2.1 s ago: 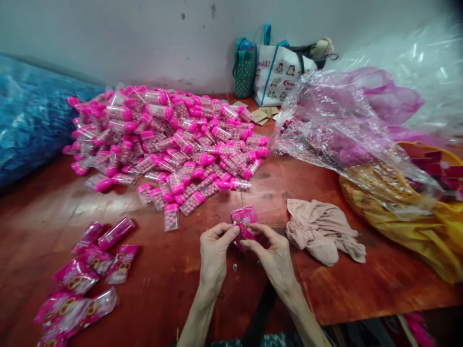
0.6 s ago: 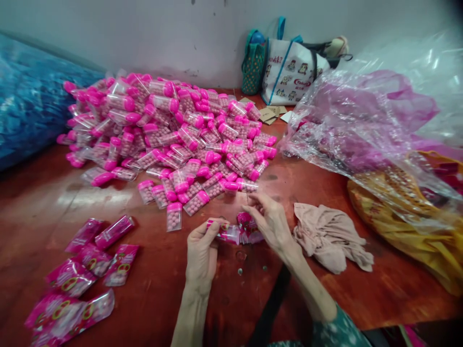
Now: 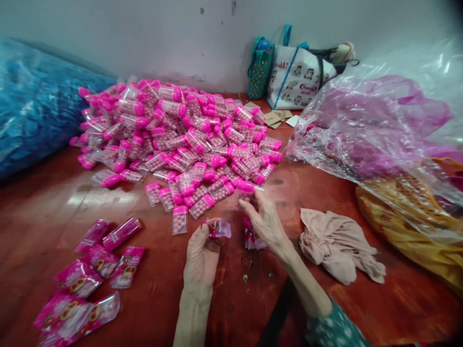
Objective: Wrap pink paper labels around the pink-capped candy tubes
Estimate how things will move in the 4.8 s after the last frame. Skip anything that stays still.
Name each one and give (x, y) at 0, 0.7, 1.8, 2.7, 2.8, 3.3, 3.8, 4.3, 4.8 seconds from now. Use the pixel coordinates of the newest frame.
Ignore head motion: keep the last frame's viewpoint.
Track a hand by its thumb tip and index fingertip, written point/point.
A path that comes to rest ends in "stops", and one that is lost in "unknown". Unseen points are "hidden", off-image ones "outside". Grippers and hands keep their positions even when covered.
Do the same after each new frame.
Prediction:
pink printed label sleeve: (218, 228) (226, 232) (225, 222) (228, 225) (229, 224) (235, 223) (241, 221) (245, 219) (258, 220)
pink-capped candy tube: (248, 189) (253, 254) (244, 245) (245, 250) (246, 250) (247, 245) (246, 246) (248, 247) (255, 245)
left hand: (209, 223)/(208, 223) (224, 228)/(226, 223) (235, 230)/(230, 223) (238, 238)/(243, 226) (236, 236)/(244, 226) (249, 236)/(255, 233) (254, 238)/(257, 235) (243, 233)/(254, 232) (253, 239)/(261, 240)
right hand: (244, 202)/(241, 199) (255, 258)/(244, 258) (248, 249)/(238, 240) (252, 255)/(241, 256) (254, 256)/(244, 246) (252, 248)/(239, 242) (253, 249)/(242, 243) (252, 245)/(242, 239) (263, 234)/(259, 230)

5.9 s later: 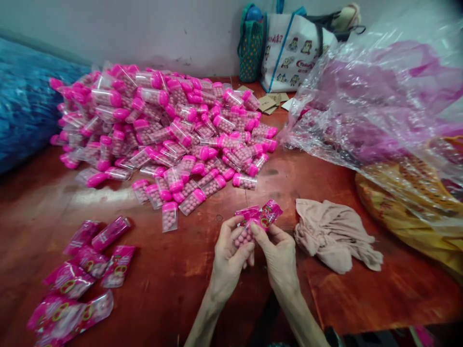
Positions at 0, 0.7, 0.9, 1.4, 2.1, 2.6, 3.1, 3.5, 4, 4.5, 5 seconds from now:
pink printed label sleeve: (266, 215) (272, 220) (273, 212) (265, 214) (265, 217) (257, 215) (237, 215) (227, 218) (225, 219) (233, 220) (235, 224)
pink-capped candy tube: (246, 234) (253, 237) (251, 231) (246, 231) (251, 233) (248, 231) (245, 232) (234, 241) (231, 242) (238, 238) (239, 237)
left hand: (253, 240)/(244, 221) (258, 244)/(249, 222) (258, 239)/(253, 219) (253, 236)/(243, 216) (257, 237)/(249, 217) (247, 230)/(246, 217) (238, 228)/(237, 219) (231, 225)/(233, 222) (224, 225)/(231, 223) (233, 227)/(242, 222) (237, 227)/(250, 224)
right hand: (253, 226)/(251, 224) (250, 226)/(250, 241) (262, 225)/(255, 228) (256, 228)/(252, 229) (254, 230)/(251, 231) (251, 229)/(244, 230) (246, 245)/(245, 233) (240, 248)/(235, 255) (238, 247)/(232, 255) (244, 239)/(238, 242) (238, 246)/(236, 246)

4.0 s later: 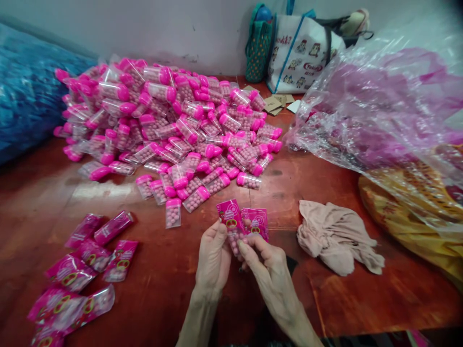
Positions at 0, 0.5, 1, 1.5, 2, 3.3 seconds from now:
pink printed label sleeve: (231, 217) (238, 219) (240, 222) (242, 224) (243, 228) (240, 232)
pink-capped candy tube: (237, 240) (243, 236) (244, 235) (245, 236) (243, 231) (240, 236)
left hand: (230, 223)/(237, 221) (239, 225)/(247, 220) (242, 226)/(255, 222) (244, 229)/(253, 220) (243, 237)/(250, 221) (239, 237)/(246, 227)
right hand: (243, 245)/(237, 253) (249, 237)/(243, 240) (243, 244)/(241, 244) (247, 241)/(243, 250) (248, 246)/(241, 241) (249, 254)/(256, 233)

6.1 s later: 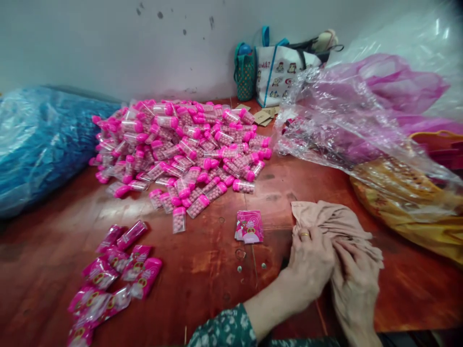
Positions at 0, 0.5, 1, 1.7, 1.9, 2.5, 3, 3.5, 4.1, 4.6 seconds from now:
pink printed label sleeve: (249, 227) (249, 227) (249, 227) (258, 227) (266, 227) (250, 234) (245, 233) (241, 234) (238, 236) (233, 236)
beige cloth: (335, 234) (329, 226) (332, 232) stops
left hand: (320, 247)/(320, 240) (303, 233)/(299, 234) (240, 229)/(242, 221) (246, 234)/(245, 225) (242, 233)/(240, 225) (250, 231)/(250, 234) (251, 234)/(249, 229) (245, 232)/(244, 229) (243, 233)/(242, 234) (240, 231)/(238, 233)
right hand: (333, 253)/(330, 241) (330, 234)/(334, 242) (257, 230)/(261, 232) (270, 227)/(267, 235) (273, 229)/(270, 238) (250, 244)/(251, 244) (254, 240)/(249, 250) (254, 242)/(249, 245) (248, 240)/(243, 248) (242, 242)/(241, 256)

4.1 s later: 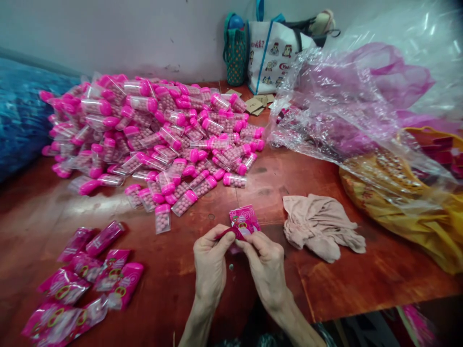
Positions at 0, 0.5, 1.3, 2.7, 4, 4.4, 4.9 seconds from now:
pink printed label sleeve: (230, 236) (225, 236) (224, 235) (211, 238) (169, 238) (170, 238) (183, 233)
pink-capped candy tube: (184, 202) (184, 202) (184, 202) (184, 202) (200, 230) (200, 245) (208, 244)
left hand: (235, 233)/(234, 235) (232, 232)/(230, 233) (228, 229)/(224, 235) (201, 228)/(205, 230) (148, 236)/(148, 234) (150, 237)/(147, 237) (168, 230)/(168, 227)
right hand: (241, 240)/(236, 248) (235, 243)/(234, 257) (232, 240)/(229, 246) (225, 240)/(220, 243) (205, 238)/(204, 219) (202, 254)/(203, 233) (208, 251)/(206, 230)

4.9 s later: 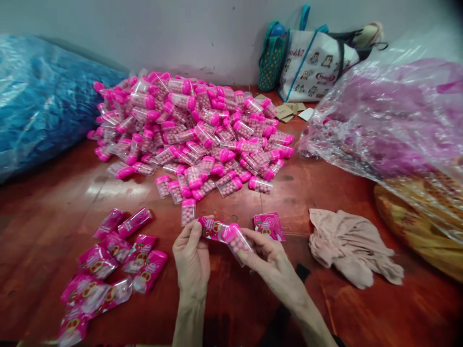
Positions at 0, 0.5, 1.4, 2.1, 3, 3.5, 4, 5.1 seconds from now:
pink printed label sleeve: (213, 229) (215, 224) (215, 219) (215, 216) (217, 215) (222, 213) (217, 216) (231, 211)
pink-capped candy tube: (239, 244) (240, 236) (236, 240) (233, 238) (232, 241) (233, 237) (230, 237) (239, 235)
left hand: (201, 224)/(199, 221) (198, 229)/(210, 220) (223, 225)/(228, 217) (216, 223)/(229, 219) (220, 222)/(233, 221) (221, 223)/(235, 224) (223, 224)/(233, 223) (229, 227)/(236, 232)
right hand: (239, 252)/(235, 230) (243, 246)/(241, 226) (241, 251)/(237, 228) (240, 252)/(237, 227) (239, 252)/(232, 231) (239, 250)/(235, 227) (235, 248)/(233, 234) (243, 241)/(244, 228)

